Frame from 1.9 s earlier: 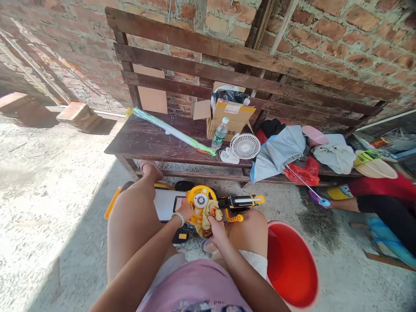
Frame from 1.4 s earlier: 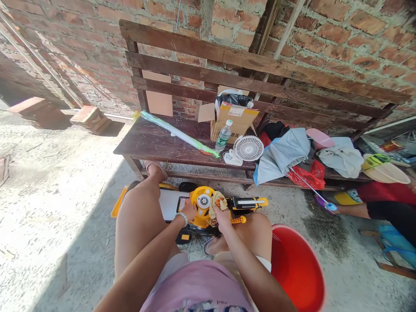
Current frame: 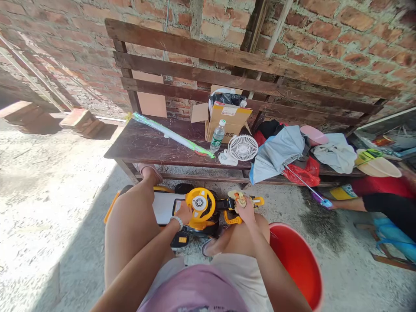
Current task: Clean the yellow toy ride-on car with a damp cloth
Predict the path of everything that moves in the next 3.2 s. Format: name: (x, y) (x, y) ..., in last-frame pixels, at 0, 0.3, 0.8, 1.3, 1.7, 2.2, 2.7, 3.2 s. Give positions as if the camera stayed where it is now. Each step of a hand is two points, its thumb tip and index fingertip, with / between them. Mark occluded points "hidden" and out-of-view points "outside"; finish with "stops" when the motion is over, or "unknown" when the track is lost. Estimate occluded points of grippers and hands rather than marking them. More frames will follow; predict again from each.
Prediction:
yellow patterned cloth: (239, 199) (235, 201) (237, 192) (229, 199) (213, 229) (226, 219) (219, 215) (217, 227)
right hand: (237, 201)/(238, 197) (237, 206)/(237, 200) (237, 194)/(236, 189) (212, 207)/(210, 206) (221, 229)/(216, 225) (219, 217)/(216, 207) (223, 219)/(218, 215) (223, 224)/(218, 216)

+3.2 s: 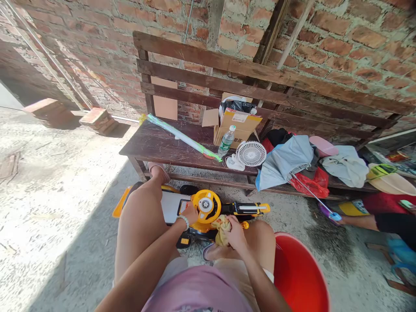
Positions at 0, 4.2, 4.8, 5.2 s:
yellow patterned cloth: (222, 230) (213, 199) (210, 207) (204, 190)
left hand: (197, 209)/(195, 207) (200, 210)/(196, 206) (195, 200)/(198, 206) (187, 198)/(198, 205)
right hand: (228, 227)/(223, 219) (214, 205)/(215, 196) (211, 214)/(212, 206) (204, 193)/(204, 190)

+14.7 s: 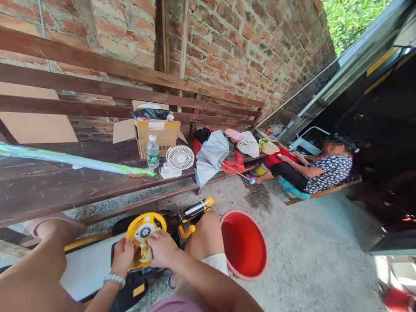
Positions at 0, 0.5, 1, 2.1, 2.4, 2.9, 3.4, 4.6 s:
yellow patterned cloth: (145, 251) (183, 229) (187, 218) (188, 210) (214, 199) (201, 208) (206, 218) hidden
left hand: (129, 237)/(133, 234) (156, 235)/(155, 222) (156, 240)/(156, 230) (159, 241)/(160, 234) (159, 241)/(160, 235) (160, 241)/(160, 236) (161, 242)/(161, 238) (160, 244)/(161, 240)
right hand: (146, 261)/(148, 247) (188, 235)/(187, 219) (183, 230)/(182, 228) (192, 211)/(190, 207) (216, 199)/(217, 196) (197, 217)/(203, 203) (209, 210)/(210, 204) unknown

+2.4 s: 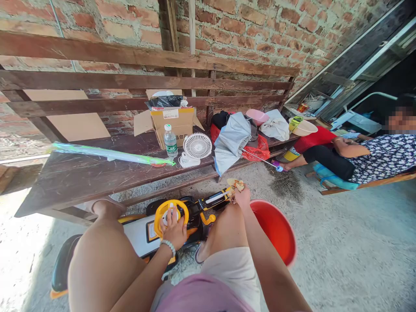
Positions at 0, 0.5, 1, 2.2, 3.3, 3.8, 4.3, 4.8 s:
yellow patterned cloth: (235, 188) (221, 196) (227, 206) hidden (217, 196) (208, 197) (212, 207) (218, 203)
right hand: (237, 189)/(238, 185) (218, 205)/(223, 192) (230, 199)/(231, 193) unknown

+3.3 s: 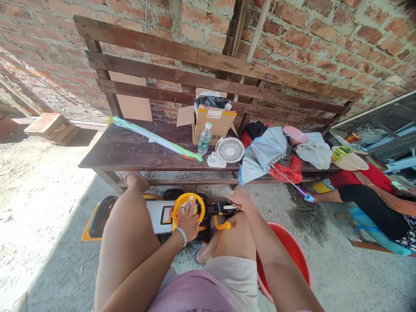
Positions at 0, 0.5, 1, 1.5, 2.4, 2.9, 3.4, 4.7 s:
yellow patterned cloth: (235, 203) (226, 201) (228, 212) (234, 210) (247, 202) (257, 209) (245, 198) (207, 207)
left hand: (198, 224)/(199, 220) (198, 225)/(199, 221) (198, 224)/(199, 221) (199, 225)/(200, 221) (197, 224)/(198, 221) (196, 224)/(198, 221) (198, 224)/(200, 218) (190, 222)/(183, 203)
right hand: (230, 198)/(235, 193) (223, 200)/(225, 194) (226, 215)/(226, 206) (233, 211)/(235, 205) (245, 199)/(249, 195) (256, 200)/(257, 200) (244, 194)/(246, 189) (206, 209)/(208, 199)

